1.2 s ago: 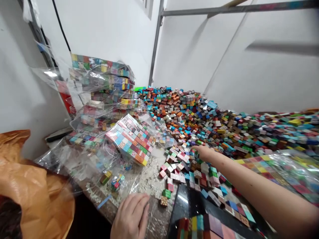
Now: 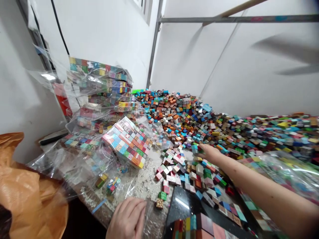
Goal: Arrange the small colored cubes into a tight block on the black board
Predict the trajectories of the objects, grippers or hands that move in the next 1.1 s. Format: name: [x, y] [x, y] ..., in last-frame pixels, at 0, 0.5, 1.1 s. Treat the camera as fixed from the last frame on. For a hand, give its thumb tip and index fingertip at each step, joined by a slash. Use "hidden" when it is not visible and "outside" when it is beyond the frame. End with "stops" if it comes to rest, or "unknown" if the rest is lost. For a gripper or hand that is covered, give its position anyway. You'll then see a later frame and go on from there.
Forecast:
left hand: [142, 209]/[148, 205] [147, 214]/[150, 204] outside
right hand: [197, 152]/[197, 149] outside/[289, 237] outside

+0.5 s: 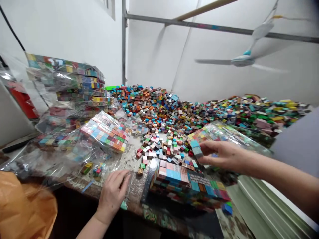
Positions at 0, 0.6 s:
left hand: [129, 176]/[131, 169] [185, 193]/[190, 173]
right hand: [198, 157]/[201, 156] [200, 189]/[194, 169]

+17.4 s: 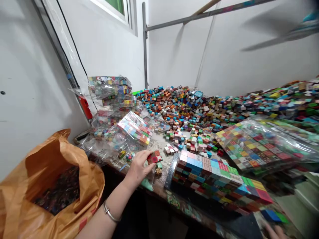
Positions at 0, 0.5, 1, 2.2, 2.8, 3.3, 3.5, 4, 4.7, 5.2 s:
small cluster of red patterned cubes: [155, 157] outside outside [258, 184] stops
left hand: [154, 163]/[154, 152] outside/[214, 220] outside [241, 203]/[254, 179] [239, 206]/[254, 177] [238, 203]/[256, 179] [238, 201]/[256, 180] [235, 201]/[252, 176] [233, 196]/[251, 174] [235, 198]/[252, 176]

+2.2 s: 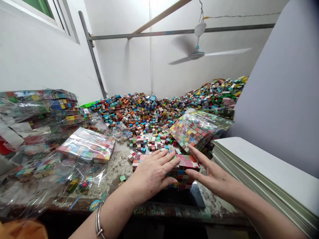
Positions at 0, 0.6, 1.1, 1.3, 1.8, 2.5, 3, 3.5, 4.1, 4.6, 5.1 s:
large block of multicolored cubes: [175, 170] [175, 170] [175, 170] [175, 170] [175, 170] [175, 170] [175, 170] [175, 170] [166, 174] stops
left hand: [177, 183]/[182, 159] [177, 186]/[181, 158] [176, 184]/[182, 159] [176, 183]/[182, 160] [175, 183]/[180, 158] [174, 180]/[180, 157] [175, 180]/[180, 158] [177, 178]/[176, 150] [129, 174]/[132, 159] [132, 174]/[134, 158] [137, 182]/[133, 166]
right hand: [189, 168]/[189, 147] [184, 170]/[184, 150] [182, 174]/[185, 149] [182, 174]/[185, 149] [182, 175]/[179, 154] [177, 168]/[172, 158] [200, 159]/[195, 150] [205, 168]/[187, 156] [211, 172]/[196, 158] [200, 169]/[189, 154] unknown

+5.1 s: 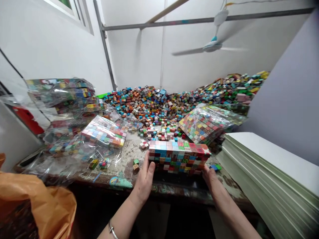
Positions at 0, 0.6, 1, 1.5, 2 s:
left hand: [153, 163]/[148, 151] [157, 171]/[148, 155] stops

